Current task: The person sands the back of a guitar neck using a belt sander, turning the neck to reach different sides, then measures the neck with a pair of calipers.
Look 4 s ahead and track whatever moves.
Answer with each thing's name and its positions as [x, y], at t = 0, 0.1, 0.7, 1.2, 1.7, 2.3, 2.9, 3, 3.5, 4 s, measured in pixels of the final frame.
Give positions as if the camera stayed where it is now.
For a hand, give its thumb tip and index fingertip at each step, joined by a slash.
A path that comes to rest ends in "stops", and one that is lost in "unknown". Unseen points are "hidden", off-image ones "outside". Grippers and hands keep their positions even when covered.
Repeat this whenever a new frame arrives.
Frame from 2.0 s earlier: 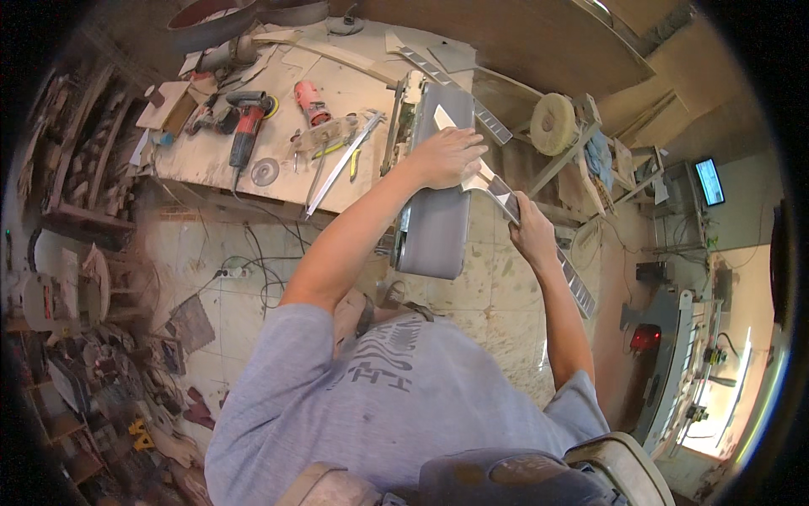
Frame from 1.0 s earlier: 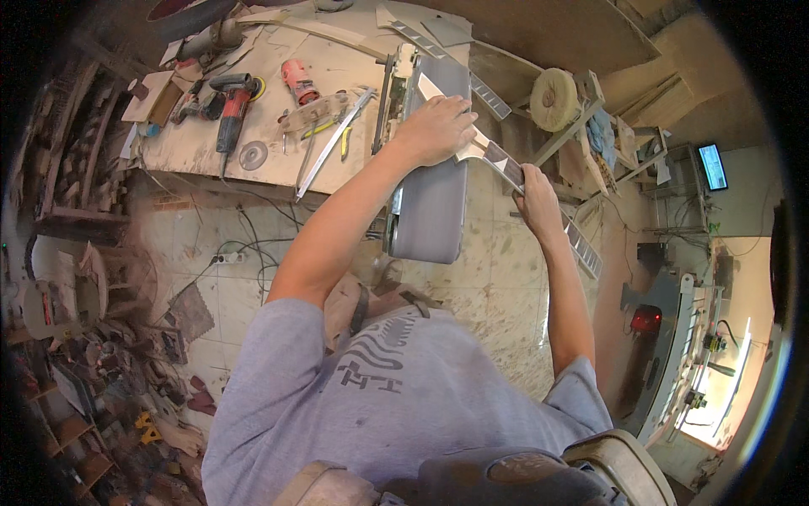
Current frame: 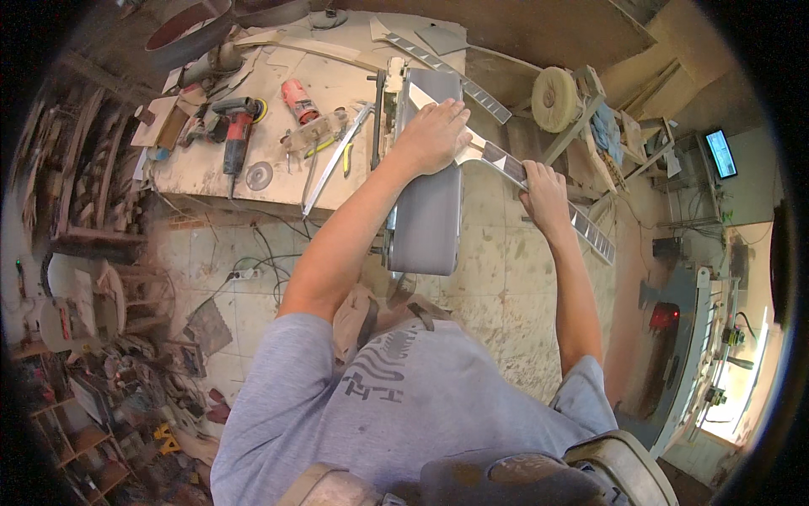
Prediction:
guitar neck with pointed pale headstock and dark inlaid fretboard: [520, 175] [520, 176] [527, 178] [513, 182] [511, 188] [511, 179] [514, 181] [513, 180] [504, 172] [510, 169]
left hand: [466, 136]/[463, 111] [468, 136]/[465, 112] [486, 142]/[482, 118] [474, 147]/[473, 123] [481, 103]/[474, 97] [489, 119]/[459, 122] [481, 112]/[448, 115] [486, 116]/[456, 117] [476, 112]/[451, 113] [478, 110]/[456, 114]
right hand: [526, 190]/[525, 165] [526, 193]/[526, 169] [540, 205]/[539, 173] [503, 194]/[500, 153] [499, 195]/[490, 146] [495, 186]/[487, 143] [494, 171]/[493, 157] [499, 172]/[498, 159] [497, 171]/[494, 155] [506, 174]/[502, 152]

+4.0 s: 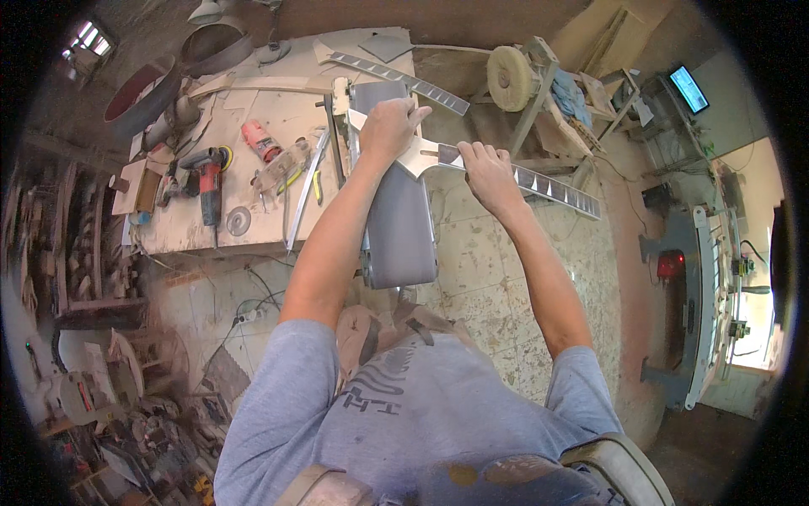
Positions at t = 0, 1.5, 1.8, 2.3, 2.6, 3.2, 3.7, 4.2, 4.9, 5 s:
guitar neck with pointed pale headstock and dark inlaid fretboard: [475, 162] [484, 158] [475, 151] [477, 157] [486, 158] [494, 159] [485, 152] [468, 139] [479, 159] [479, 158]
left hand: [430, 110]/[410, 119] [439, 102]/[421, 110] [428, 104]/[412, 110] [433, 109]/[416, 112] [443, 108]/[426, 111] [449, 109]/[434, 111] [439, 103]/[427, 105] [416, 98]/[400, 104] [429, 112]/[413, 112] [430, 113]/[414, 112]
right hand: [473, 167]/[464, 146] [489, 173]/[478, 143] [478, 161]/[469, 138] [481, 167]/[472, 143] [491, 171]/[482, 144] [501, 176]/[488, 144] [497, 168]/[482, 138] [475, 151]/[463, 127] [482, 169]/[473, 143] [483, 169]/[473, 143]

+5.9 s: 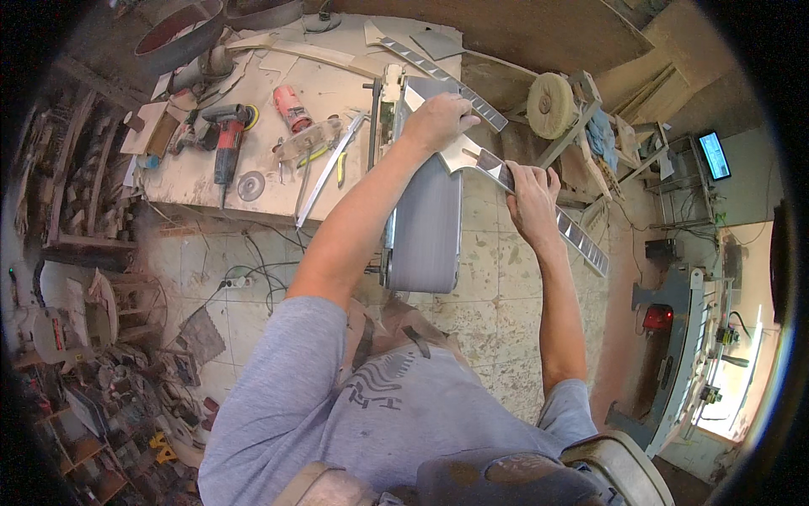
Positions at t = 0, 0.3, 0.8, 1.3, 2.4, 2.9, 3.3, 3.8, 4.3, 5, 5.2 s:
right hand: [515, 196]/[511, 162] [515, 202]/[513, 167] [518, 209]/[514, 172] [518, 209]/[515, 171] [520, 209]/[516, 171] [519, 209]/[516, 171] [521, 207]/[517, 169] [521, 210]/[519, 172] [525, 209]/[520, 173] [522, 204]/[515, 166] [517, 196]/[509, 159]

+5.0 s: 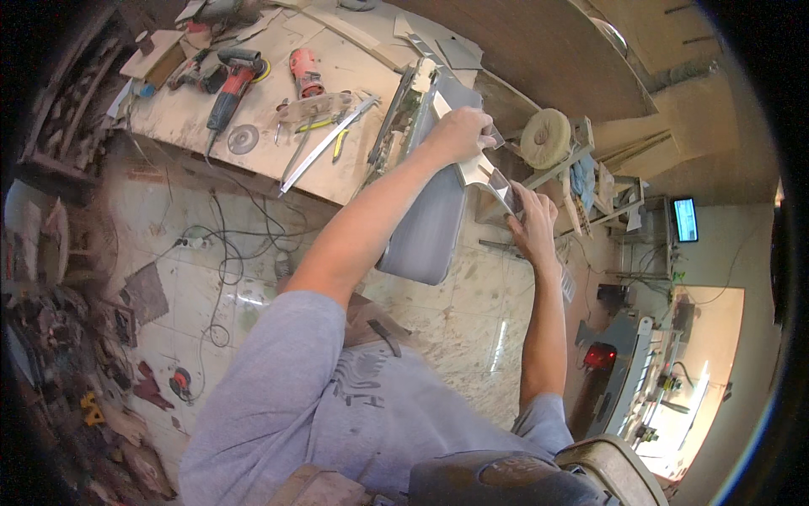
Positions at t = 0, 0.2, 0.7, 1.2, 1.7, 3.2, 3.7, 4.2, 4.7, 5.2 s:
guitar neck with pointed pale headstock and dark inlaid fretboard: [514, 202] [512, 196] [506, 188] [509, 180] [507, 182] [515, 198] [509, 189] [506, 197] stops
left hand: [493, 145]/[482, 136] [486, 146]/[474, 135] [470, 140]/[461, 130] [469, 134]/[458, 125] [470, 135]/[456, 126] [485, 148]/[475, 141] [475, 142]/[465, 135] [482, 116]/[462, 123] [491, 120]/[469, 130] [488, 120]/[468, 128]
right hand: [512, 221]/[514, 184] [509, 212]/[511, 177] [502, 201]/[506, 171] [508, 191]/[507, 164] [506, 193]/[505, 166] [516, 215]/[518, 182] [507, 204]/[511, 174] [502, 208]/[507, 179] stops

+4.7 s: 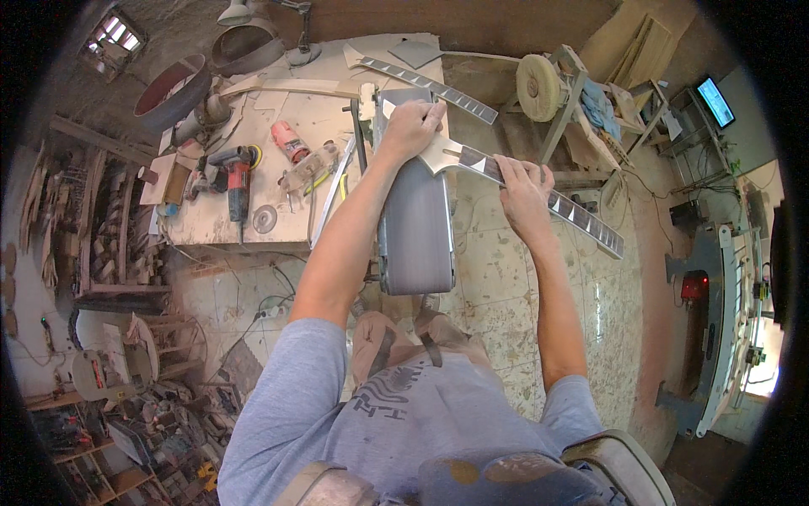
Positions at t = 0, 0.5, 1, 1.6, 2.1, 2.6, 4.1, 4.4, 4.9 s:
left hand: [444, 106]/[435, 125] [442, 107]/[433, 124] [438, 109]/[428, 122] [466, 119]/[453, 125] [474, 118]/[460, 124] [476, 121]/[465, 124] [457, 114]/[449, 120] [467, 116]/[460, 120] [468, 114]/[460, 120]
right hand: [508, 187]/[499, 157] [510, 188]/[498, 154] [508, 187]/[496, 154] [525, 197]/[512, 161] [531, 192]/[516, 156] [532, 195]/[516, 158] [518, 199]/[504, 162] [523, 201]/[512, 164] [525, 196]/[511, 159]

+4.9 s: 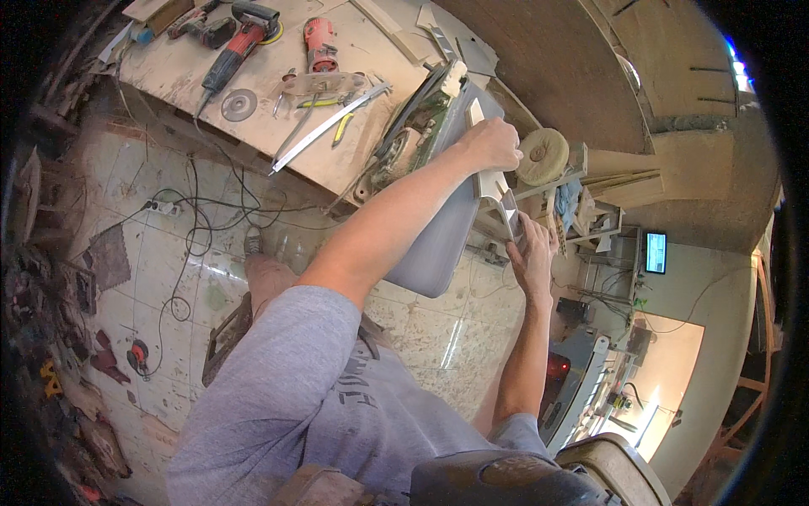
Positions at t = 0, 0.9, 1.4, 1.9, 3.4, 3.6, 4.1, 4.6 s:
guitar neck with pointed pale headstock and dark inlaid fretboard: [514, 225] [510, 220] [514, 221] [513, 218] [520, 224] [514, 224] [501, 211] [502, 212]
left hand: [518, 156]/[503, 154] [513, 145]/[496, 144] [512, 151]/[499, 149] [513, 154]/[500, 150] [547, 145]/[527, 113] [543, 138]/[522, 105] [527, 110]/[510, 88] [524, 115]/[512, 88]
right hand: [510, 246]/[521, 213] [508, 241]/[517, 206] [500, 231]/[518, 202] [499, 218]/[514, 188] [506, 231]/[514, 182] [505, 223]/[511, 178] [496, 207]/[501, 169] [492, 211]/[501, 171]

